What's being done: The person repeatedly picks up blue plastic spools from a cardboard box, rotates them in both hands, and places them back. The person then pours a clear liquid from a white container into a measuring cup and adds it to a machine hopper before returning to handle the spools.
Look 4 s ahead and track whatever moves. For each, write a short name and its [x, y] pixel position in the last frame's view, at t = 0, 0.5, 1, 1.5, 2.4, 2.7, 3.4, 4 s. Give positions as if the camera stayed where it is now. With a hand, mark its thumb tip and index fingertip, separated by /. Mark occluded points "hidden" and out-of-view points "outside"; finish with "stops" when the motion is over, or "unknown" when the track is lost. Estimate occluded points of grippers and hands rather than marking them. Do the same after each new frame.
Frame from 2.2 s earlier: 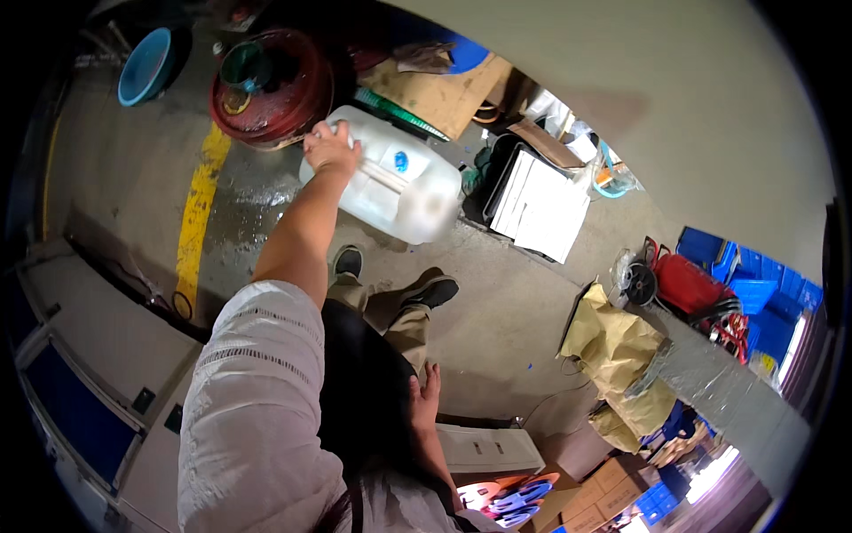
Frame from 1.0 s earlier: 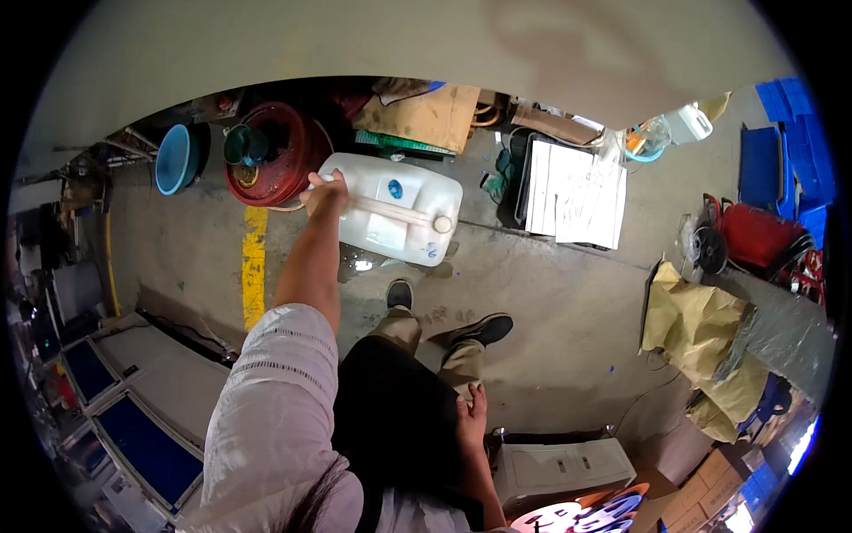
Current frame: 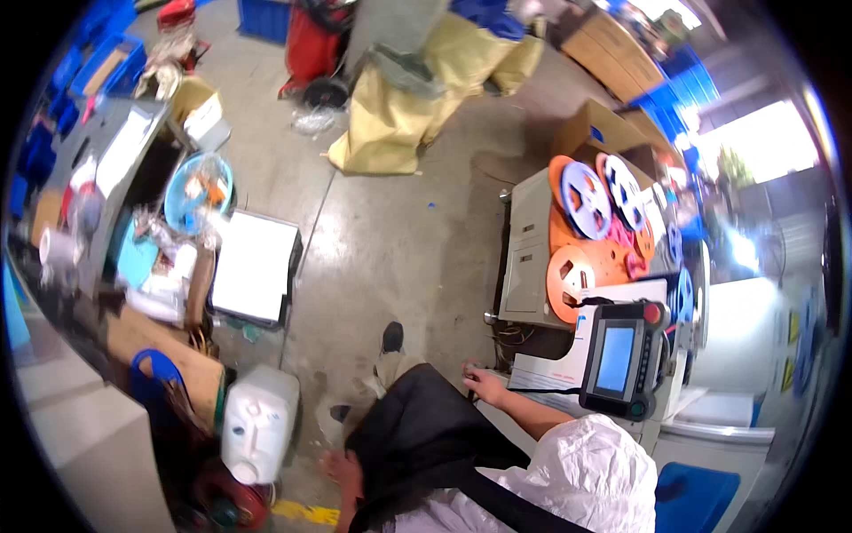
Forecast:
blue plastic spool: [586, 200] [586, 200] [586, 200] [586, 206] [635, 159] [628, 147] [580, 196] [575, 203]
left hand: [348, 454]/[331, 449] [342, 332]/[335, 325] [380, 238]/[373, 237] [436, 119]/[430, 121] [550, 101]/[548, 107] [555, 93]/[553, 98] [594, 137]/[592, 142] [610, 157]/[606, 160]
right hand: [460, 383]/[463, 373] [460, 354]/[454, 351] [538, 213]/[551, 214] [549, 203]/[554, 200] [607, 130]/[611, 132] [602, 111]/[606, 114] [570, 165]/[572, 176] [609, 186]/[612, 191]

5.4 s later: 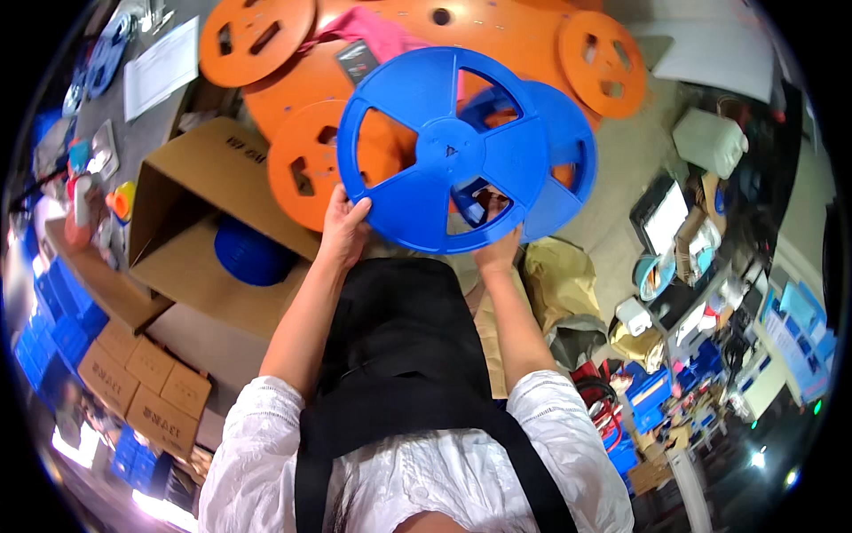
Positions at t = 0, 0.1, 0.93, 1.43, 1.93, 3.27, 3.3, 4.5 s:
small stack of blue plastic spools: [446, 149] [486, 153] [514, 147] [498, 146] [456, 327] [335, 437] [334, 435] hidden
left hand: [369, 198]/[361, 184] [409, 184]/[403, 173] [417, 206]/[407, 193] [368, 238]/[366, 226] [366, 231]/[367, 221] [368, 392]/[369, 388] [368, 393]/[367, 390] [394, 399]/[403, 392]
right hand: [476, 226]/[498, 204] [490, 239]/[511, 220] [475, 223]/[499, 195] [471, 212]/[472, 209] [427, 370]/[437, 366] [330, 479]/[333, 480] [329, 477]/[332, 477] [344, 396]/[350, 389]

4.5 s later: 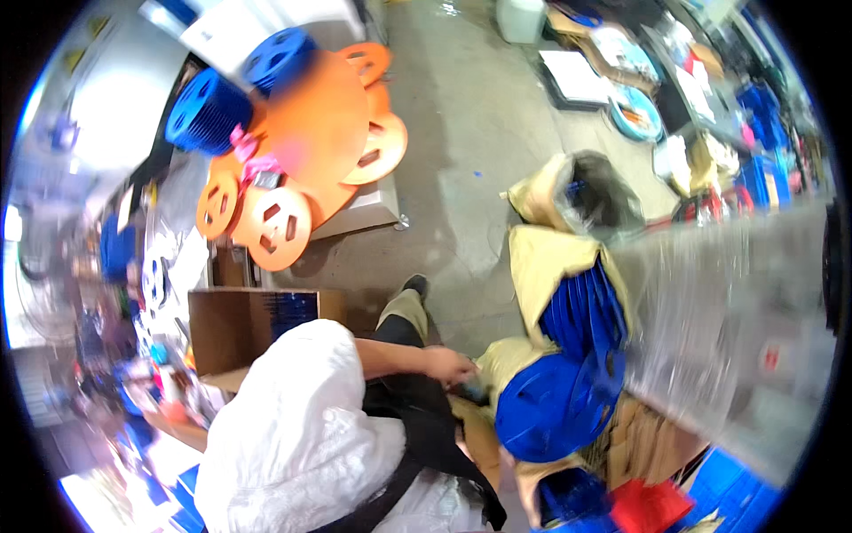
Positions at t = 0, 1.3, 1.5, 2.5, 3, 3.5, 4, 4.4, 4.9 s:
blue plastic spool: [277, 55] [277, 55] [281, 60] [275, 84] [272, 111] [275, 122] [276, 121] [257, 122] [263, 119]
left hand: [457, 384]/[468, 375] [395, 285]/[392, 294] [404, 263]/[402, 278] [347, 251]/[351, 254] [338, 264]/[341, 265] [341, 262]/[345, 263] [297, 248]/[292, 252] [264, 142]/[235, 147] [291, 126]/[263, 122]
right hand: [446, 447]/[454, 440] [299, 84]/[292, 68] [305, 81]/[297, 75] [335, 105]/[317, 103] [312, 55]/[306, 61] [315, 63]/[308, 70] [308, 55]/[305, 67] [304, 53]/[297, 67] [314, 49]/[304, 64]

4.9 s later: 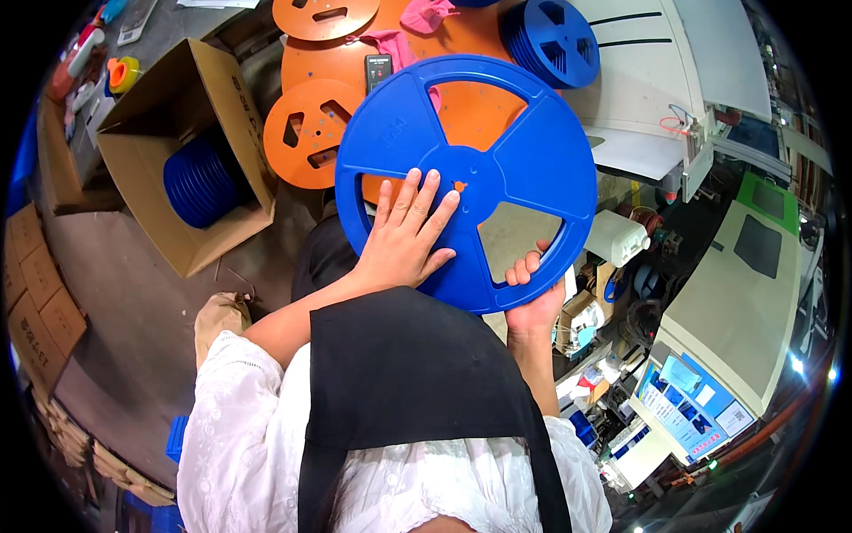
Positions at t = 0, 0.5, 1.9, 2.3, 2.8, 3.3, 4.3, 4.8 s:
blue plastic spool: [462, 185] [456, 190] [461, 201] [460, 199] [460, 191] [455, 193] [451, 197] [447, 200]
left hand: [452, 254]/[457, 198] [497, 256]/[513, 197] [440, 267]/[456, 223] [444, 245]/[451, 199] [419, 207]/[446, 197] [417, 203]/[426, 194] [354, 124]/[351, 123] [346, 143]/[352, 129]

